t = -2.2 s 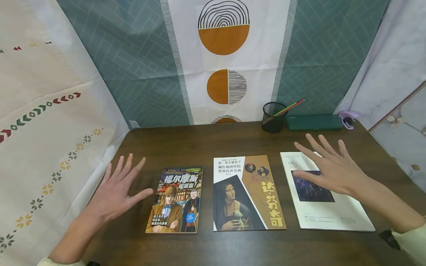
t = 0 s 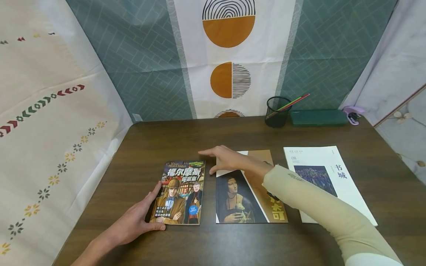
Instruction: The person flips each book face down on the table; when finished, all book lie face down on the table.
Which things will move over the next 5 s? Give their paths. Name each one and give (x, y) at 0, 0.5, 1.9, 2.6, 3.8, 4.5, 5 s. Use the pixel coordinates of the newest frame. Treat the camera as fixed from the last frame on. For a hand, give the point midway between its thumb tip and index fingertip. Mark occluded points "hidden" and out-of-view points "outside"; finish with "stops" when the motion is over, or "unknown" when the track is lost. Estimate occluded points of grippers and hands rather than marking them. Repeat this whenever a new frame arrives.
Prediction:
small Sherlock Holmes book with black back cover: (180, 191) (180, 191) (179, 186) (177, 182) (174, 165) (169, 156) (173, 157)
left hand: (162, 202) (163, 203) (163, 200) (158, 192) (144, 179) (131, 164) (136, 170)
right hand: (202, 164) (199, 167) (199, 168) (197, 167) (198, 155) (199, 139) (201, 132)

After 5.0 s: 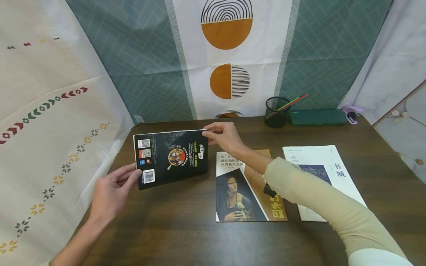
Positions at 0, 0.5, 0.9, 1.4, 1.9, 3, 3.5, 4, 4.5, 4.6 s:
small Sherlock Holmes book with black back cover: (173, 157) (181, 167) (185, 171) (185, 174) (186, 177) (187, 179) (187, 179) (186, 178) stops
left hand: (137, 170) (149, 181) (155, 186) (156, 188) (159, 190) (157, 175) (162, 179) (161, 182) (158, 186) (157, 186)
right hand: (200, 132) (202, 136) (201, 140) (200, 144) (199, 148) (206, 168) (209, 170) (208, 168) (206, 165) (205, 164)

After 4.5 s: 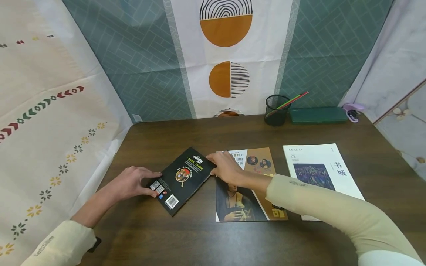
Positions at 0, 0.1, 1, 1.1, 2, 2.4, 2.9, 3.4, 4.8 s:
left hand: (157, 186) (156, 187) (154, 198) (154, 199) (154, 204) (155, 206) (155, 208) (157, 191) (221, 187)
right hand: (205, 165) (205, 163) (200, 159) (200, 158) (198, 159) (197, 159) (198, 160) (200, 157) (262, 154)

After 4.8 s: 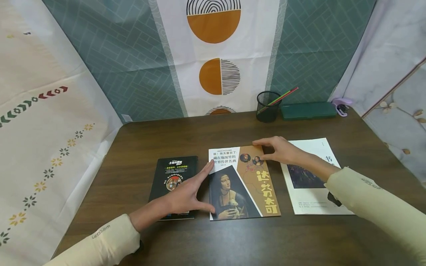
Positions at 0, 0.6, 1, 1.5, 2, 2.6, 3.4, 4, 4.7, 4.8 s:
brown and white Da Vinci art book: (240, 180) (240, 180) (240, 180) (241, 182) (241, 181) (241, 178) (242, 172) (240, 168) (230, 148) (228, 146)
left hand: (213, 186) (217, 198) (218, 201) (220, 205) (220, 208) (217, 198) (209, 186) (200, 181) (184, 157) (181, 155)
right hand: (254, 151) (257, 154) (258, 156) (258, 157) (259, 158) (259, 159) (259, 155) (262, 156) (265, 151) (266, 150)

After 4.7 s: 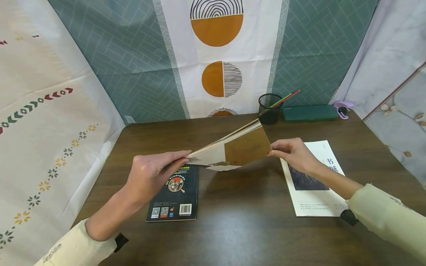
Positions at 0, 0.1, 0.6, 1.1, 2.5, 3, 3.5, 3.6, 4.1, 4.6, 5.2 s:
brown and white Da Vinci art book: (232, 149) (230, 147) (228, 141) (230, 141) (230, 162) (231, 167) (233, 170) (233, 171) (234, 174) stops
left hand: (187, 157) (184, 156) (179, 149) (180, 153) (199, 197) (207, 205) (214, 209) (216, 210) (223, 216) (224, 218) (218, 204)
right hand: (267, 153) (267, 151) (273, 143) (277, 134) (252, 121) (241, 125) (237, 128) (236, 129) (234, 132) (233, 136) (232, 143)

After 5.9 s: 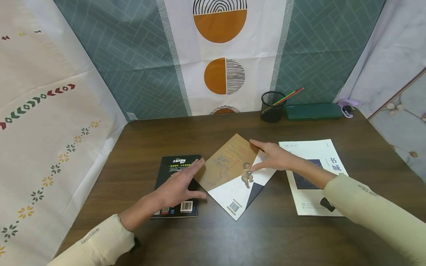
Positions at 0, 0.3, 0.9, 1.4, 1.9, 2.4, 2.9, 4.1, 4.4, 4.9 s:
left hand: (203, 178) (200, 174) (200, 175) (201, 182) (204, 193) (206, 200) (206, 205) (206, 208) (206, 208) (206, 198)
right hand: (248, 154) (260, 161) (266, 164) (266, 161) (265, 156) (262, 153) (258, 152) unknown

